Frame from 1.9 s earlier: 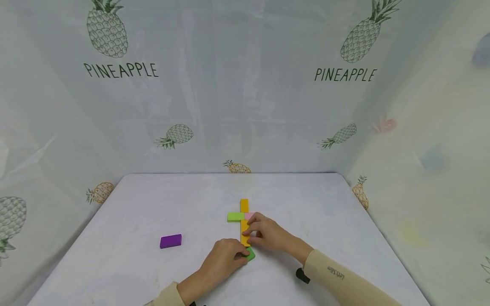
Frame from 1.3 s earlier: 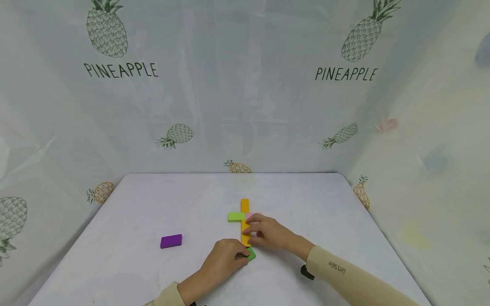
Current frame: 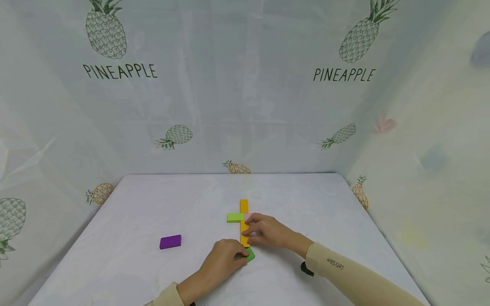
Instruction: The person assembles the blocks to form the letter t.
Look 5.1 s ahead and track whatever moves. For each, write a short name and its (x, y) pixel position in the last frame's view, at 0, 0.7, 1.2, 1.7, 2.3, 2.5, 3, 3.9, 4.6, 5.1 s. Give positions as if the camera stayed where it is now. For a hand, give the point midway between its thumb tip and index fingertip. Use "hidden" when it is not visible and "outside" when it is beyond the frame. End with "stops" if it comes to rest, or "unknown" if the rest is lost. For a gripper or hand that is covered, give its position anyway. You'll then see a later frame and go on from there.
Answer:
left hand: (249, 265) (250, 264) (251, 263) (238, 252) (169, 237) (163, 240) (164, 248) (165, 248) (169, 248) (171, 248)

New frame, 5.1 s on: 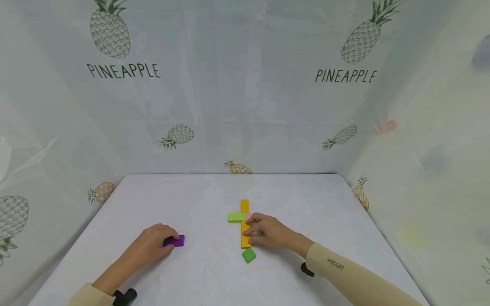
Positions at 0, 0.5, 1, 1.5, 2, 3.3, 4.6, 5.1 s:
purple rectangular block: (175, 241) (184, 242) (211, 251) (237, 261) (257, 270) (263, 269) (266, 262) (266, 262)
left hand: (173, 247) (184, 248) (211, 258) (238, 267) (257, 275) (261, 292) (269, 292) (270, 292)

